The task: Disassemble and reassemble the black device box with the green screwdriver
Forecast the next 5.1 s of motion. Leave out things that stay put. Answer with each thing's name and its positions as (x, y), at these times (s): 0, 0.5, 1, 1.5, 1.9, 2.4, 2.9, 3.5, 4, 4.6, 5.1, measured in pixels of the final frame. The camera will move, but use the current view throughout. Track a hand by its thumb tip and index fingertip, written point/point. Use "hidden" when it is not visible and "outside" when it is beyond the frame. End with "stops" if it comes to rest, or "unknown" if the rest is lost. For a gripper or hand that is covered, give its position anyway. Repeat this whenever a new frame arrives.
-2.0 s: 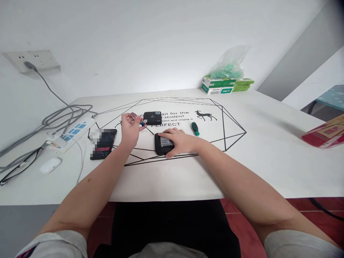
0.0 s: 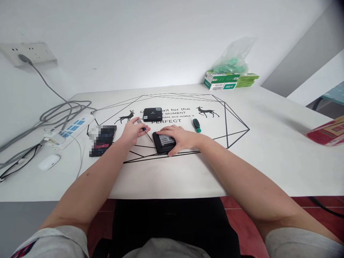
small blue and pink screwdriver: (144, 130) (136, 131) (132, 127) stops
black device cover with metal plate: (164, 142) (163, 141) (164, 138) (164, 137) (165, 135) (177, 129) (167, 144) (166, 151) stops
black device box shell: (164, 145) (163, 144) (164, 142) (164, 140) (165, 141) (170, 140) (161, 130) (162, 130) (162, 131) stops
green circuit board: hidden hidden hidden hidden hidden (169, 138) (161, 129) stops
left hand: (147, 125)/(140, 117) (139, 127)/(136, 122) (161, 152)/(162, 133) (162, 151)/(160, 128) (161, 151)/(159, 124) (160, 149)/(161, 135) (156, 139)/(154, 126) (156, 137)/(155, 125) (157, 136)/(155, 125) (157, 136)/(155, 121) (156, 132)/(157, 127)
right hand: (168, 157)/(155, 134) (158, 155)/(149, 134) (160, 150)/(157, 135) (160, 149)/(161, 134) (160, 146)/(160, 132) (174, 118)/(167, 113) (176, 149)/(173, 135) (179, 165)/(174, 148) (166, 142)/(168, 137) (157, 132)/(155, 131) (157, 129)/(155, 128)

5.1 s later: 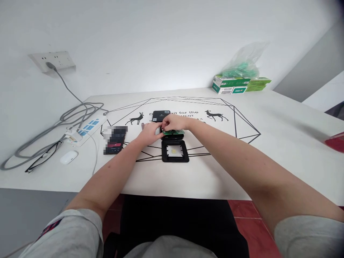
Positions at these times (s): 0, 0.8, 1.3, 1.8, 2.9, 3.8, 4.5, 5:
green and black screwdriver: (208, 127) (208, 127) (208, 127) (215, 133) (179, 128) stops
green circuit board: (173, 131) (183, 127) (192, 128) (199, 132) stops
left hand: (165, 133)/(166, 128) (167, 139)/(165, 132) (164, 137)/(163, 129) (167, 132)/(167, 127) (169, 157)/(173, 136) (168, 155)/(171, 137) stops
right hand: (166, 131)/(164, 130) (187, 127)/(188, 123) (197, 128)/(196, 124) (200, 125)/(205, 122) (165, 126)/(164, 113) (162, 129)/(161, 115) stops

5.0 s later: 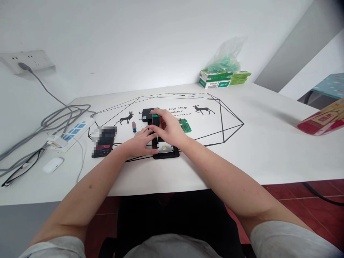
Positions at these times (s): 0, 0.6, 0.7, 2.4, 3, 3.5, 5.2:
right hand: (151, 126)/(148, 114) (158, 119)/(148, 114) (159, 119)/(151, 114) (160, 120)/(154, 113) (159, 118)/(155, 113) (160, 121)/(154, 111) (154, 122)/(157, 111)

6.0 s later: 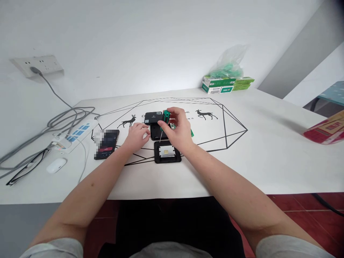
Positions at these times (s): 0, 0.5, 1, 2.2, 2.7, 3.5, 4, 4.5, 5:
green and black screwdriver: (166, 120) (162, 124) (158, 131) (158, 133) stops
left hand: (149, 135)/(149, 136) (157, 148)/(160, 139) (158, 157)/(162, 148) (159, 156)/(162, 148) (159, 156)/(160, 147) (158, 157)/(160, 148) (159, 157)/(162, 148) (159, 156)/(163, 139) (159, 156)/(163, 140)
right hand: (159, 122)/(165, 111) (155, 127)/(161, 115) (152, 133)/(154, 123) (149, 136)/(155, 126) (151, 135)/(153, 127) (153, 134)/(160, 126) (162, 127)/(153, 127) (152, 134)/(159, 126) (162, 125)/(150, 127)

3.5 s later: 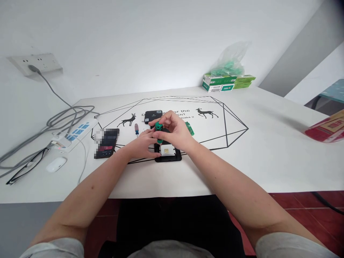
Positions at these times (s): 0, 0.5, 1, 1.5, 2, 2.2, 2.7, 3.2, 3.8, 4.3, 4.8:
green and black screwdriver: (159, 133) (158, 133) (159, 132) (157, 133) (159, 132) (158, 133) (159, 131) (158, 131) (162, 123) (166, 119) (171, 119)
left hand: (159, 155)/(161, 147) (159, 156)/(162, 146) (159, 155)/(163, 138) (160, 155)/(163, 139) (159, 155)/(164, 138) (160, 155)/(164, 139) (159, 155)/(162, 141) (159, 155)/(164, 139) (160, 147)/(159, 145) (153, 137)/(152, 139) (152, 136)/(153, 132)
right hand: (153, 132)/(161, 124) (163, 125)/(153, 125) (152, 132)/(159, 124) (162, 123)/(150, 125) (154, 131)/(156, 123) (161, 126)/(152, 124) (151, 133)/(160, 123) (165, 123)/(152, 124) (160, 122)/(161, 113) (164, 117)/(168, 108) (167, 116)/(169, 110)

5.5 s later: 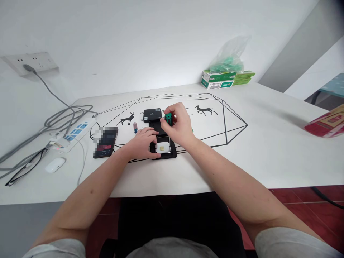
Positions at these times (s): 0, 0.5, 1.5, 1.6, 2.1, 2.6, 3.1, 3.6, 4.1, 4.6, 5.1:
green and black screwdriver: (169, 122) (169, 122) (165, 127) (164, 128) (164, 126) (165, 126) (166, 125) (166, 126) (168, 124) stops
right hand: (164, 119)/(165, 116) (164, 120)/(164, 116) (160, 120)/(157, 120) (162, 116)/(157, 119) (162, 116)/(156, 117) (162, 116)/(157, 118) (163, 113)/(159, 115) (164, 113)/(159, 115) (163, 119)/(161, 112) stops

